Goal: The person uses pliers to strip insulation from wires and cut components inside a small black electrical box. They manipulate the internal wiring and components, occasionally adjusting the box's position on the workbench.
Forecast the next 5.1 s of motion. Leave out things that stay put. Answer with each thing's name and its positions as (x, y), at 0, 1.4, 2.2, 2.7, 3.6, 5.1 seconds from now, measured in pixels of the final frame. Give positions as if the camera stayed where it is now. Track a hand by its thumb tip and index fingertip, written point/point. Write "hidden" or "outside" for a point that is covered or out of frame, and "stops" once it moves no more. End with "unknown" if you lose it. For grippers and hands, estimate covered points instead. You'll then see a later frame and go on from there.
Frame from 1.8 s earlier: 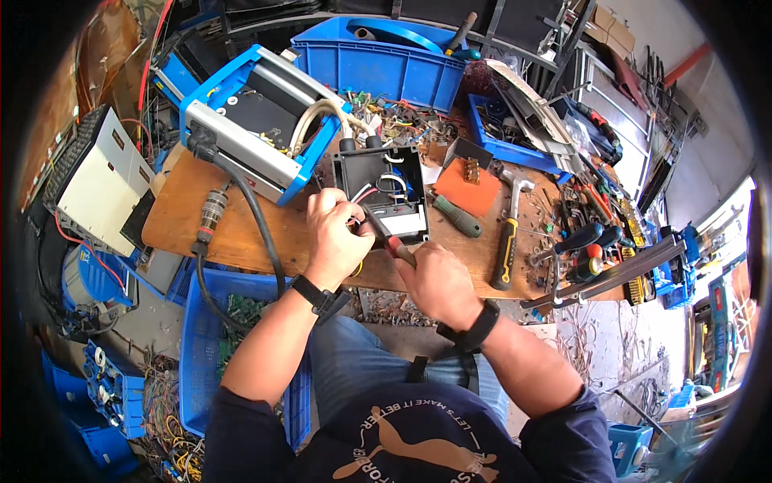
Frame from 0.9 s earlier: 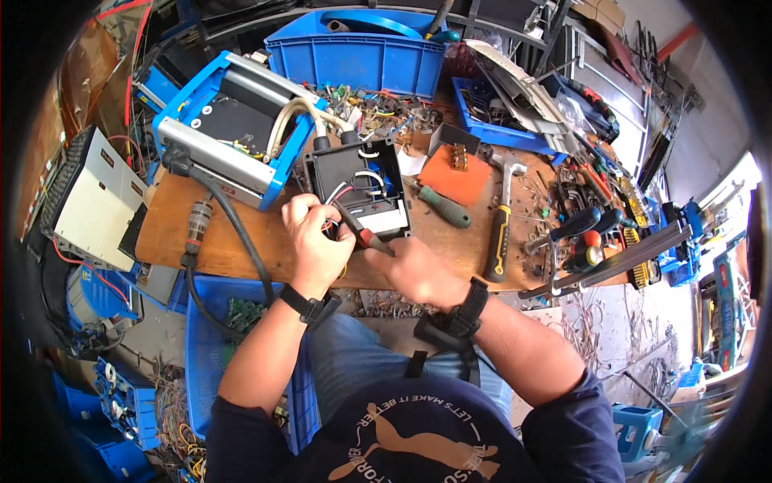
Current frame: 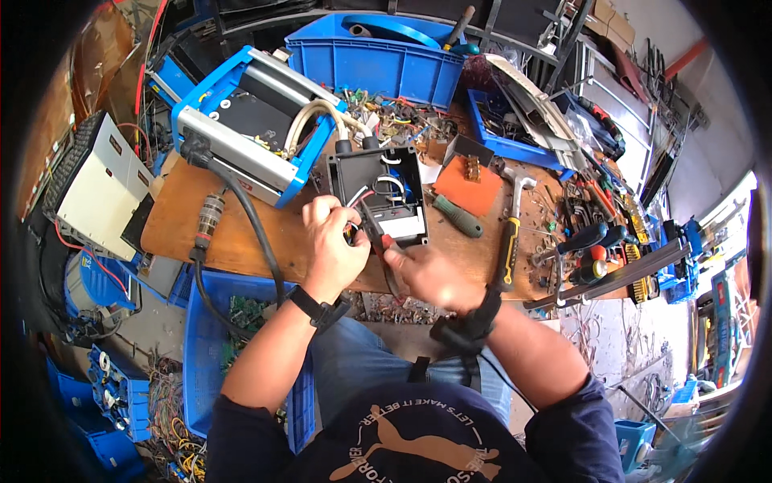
red and grey handled pliers: (384, 244) (377, 239) (377, 238) (383, 249) (376, 260) (372, 262)
small black electrical box with wires: (379, 198) (374, 199) (374, 202) (381, 207) stops
left hand: (352, 236)/(352, 224) (346, 204)/(337, 209) (369, 158)/(363, 148) (379, 166)/(369, 154) (382, 175)/(376, 160) (371, 171)/(366, 157)
right hand: (382, 251)/(396, 270) (393, 264)/(404, 286) (391, 266)/(409, 284) (408, 260)/(401, 283) (385, 288)/(391, 286) (372, 303)/(366, 283)

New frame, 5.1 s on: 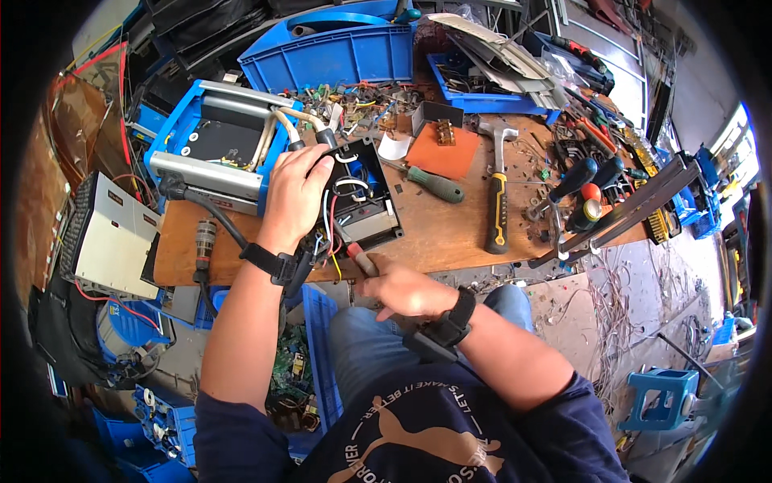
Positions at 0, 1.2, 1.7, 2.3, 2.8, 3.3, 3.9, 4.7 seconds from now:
red and grey handled pliers: (353, 249) (358, 237) (356, 237) (351, 215) (347, 219) (354, 215) (352, 207) (350, 218)
small black electrical box with wires: (353, 197) (355, 193) (343, 202) (338, 192) (342, 192) stops
left hand: (328, 160)/(324, 148) (330, 158)/(328, 151) (310, 180)/(304, 170) (326, 228)/(321, 212) (332, 221)/(323, 215) (332, 220)/(324, 213) (335, 217)/(325, 210) (319, 220)/(310, 207)
right hand: (357, 290)/(355, 270) (361, 262)/(388, 270) (368, 256)/(373, 245) (368, 221)/(392, 230) (363, 234)/(390, 237) (371, 215)/(384, 229) (360, 210)/(376, 217) (366, 235)/(388, 235)

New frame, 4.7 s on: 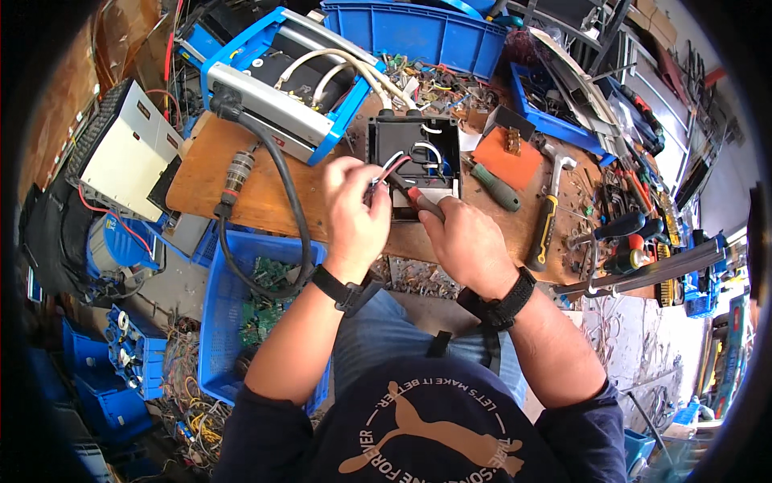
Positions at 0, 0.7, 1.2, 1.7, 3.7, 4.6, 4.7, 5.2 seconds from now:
red and grey handled pliers: (413, 193) (409, 216) (400, 241) (401, 242) (436, 226) (437, 193) (434, 192) (438, 186)
small black electrical box with wires: (414, 167) (412, 175) (407, 189) (408, 188) (435, 183) (425, 183) (425, 183) (431, 176)
left hand: (379, 187)/(374, 170) (365, 174)/(368, 164) (358, 196)/(354, 177) (357, 197)/(353, 179) (387, 179)/(378, 179) (385, 169)/(383, 182) (382, 169)/(382, 181) (391, 173)/(387, 180)
right hand: (426, 216)/(444, 222) (420, 254)/(445, 247) (398, 279)/(403, 265) (391, 272)/(401, 264) (440, 283)/(439, 274) (459, 212)/(468, 208) (457, 209)/(468, 207) (455, 202)/(470, 199)

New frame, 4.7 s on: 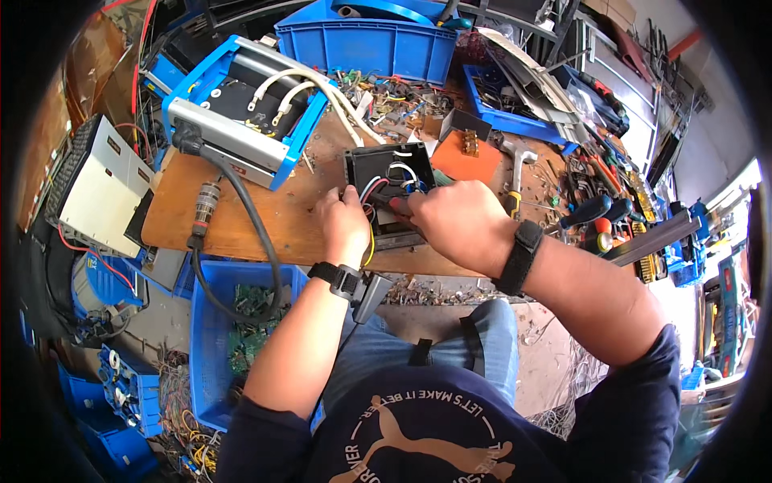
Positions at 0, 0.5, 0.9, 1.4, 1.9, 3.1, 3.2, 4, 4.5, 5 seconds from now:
red and grey handled pliers: (396, 204) (399, 198) (413, 209) (411, 211) (411, 203) (410, 205) (411, 205) (407, 210) (412, 201) (406, 184)
left hand: (348, 186)/(350, 197) (357, 189)/(353, 196) (349, 188)/(337, 187) (426, 255)/(435, 266) (459, 227)/(476, 237) (436, 249)/(423, 246) (400, 237)/(383, 225) (404, 240)/(390, 238) stops
right hand: (420, 218)/(430, 215) (417, 211)/(432, 207) (436, 219)/(444, 218) (434, 221)/(446, 219) (439, 222)/(446, 221) (434, 208)/(438, 197) (432, 207)/(437, 196) (433, 222)/(444, 217) (441, 207)/(450, 201) (416, 171)/(429, 163)

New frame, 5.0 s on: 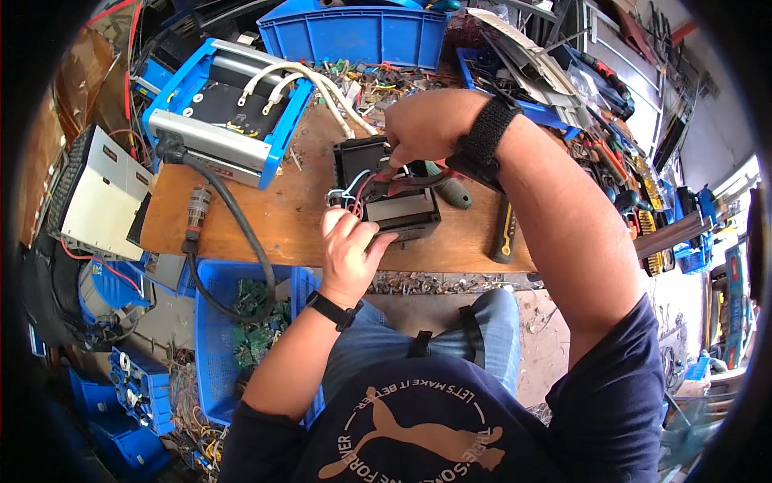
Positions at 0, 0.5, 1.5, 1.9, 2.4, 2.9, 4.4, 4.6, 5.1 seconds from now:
red and grey handled pliers: (391, 180) (428, 187) (424, 217) (421, 222) (423, 226) (420, 226) (429, 215) (436, 205) (439, 205)
left hand: (392, 239)/(376, 234) (394, 238)/(376, 235) (426, 277)/(436, 287) (429, 271)/(440, 285) (440, 275)/(451, 293) (439, 272)/(456, 286) (432, 284)/(425, 264) (394, 236)/(379, 180) (393, 240)/(370, 170)
right hand: (400, 165)/(415, 155) (447, 172)/(463, 165) (460, 220)/(470, 228) (453, 230)/(462, 235) (456, 243)/(465, 244) (441, 243)/(444, 258) (449, 247)/(463, 212) (463, 230)/(468, 193) (471, 213)/(470, 196)

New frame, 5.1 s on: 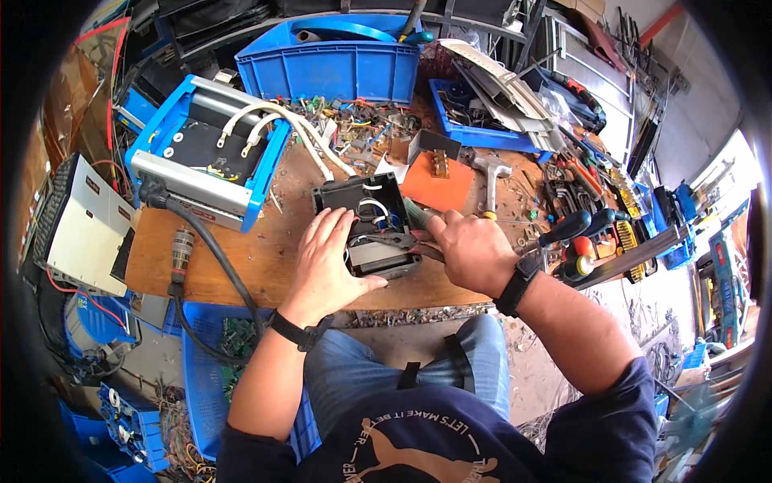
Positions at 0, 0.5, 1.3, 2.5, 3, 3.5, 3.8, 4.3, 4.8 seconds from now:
red and grey handled pliers: (417, 242) (415, 244) (419, 284) (389, 277) (387, 286) (382, 281) (373, 284) (395, 292) (396, 273)
left hand: (375, 279)/(348, 212) (373, 279)/(345, 219) (346, 245)/(343, 239) (351, 247)/(345, 245) (351, 250)/(343, 250) (335, 245)/(340, 240) (331, 244)/(339, 239) (349, 245)/(343, 244) (353, 248)/(349, 243)
right hand: (449, 247)/(447, 231) (439, 249)/(440, 231) (436, 320)/(429, 300) (398, 296)/(392, 314) (387, 311)/(391, 331) (383, 309)/(388, 319) (378, 316)/(387, 316) (402, 326)/(393, 329) (422, 301)/(412, 305)

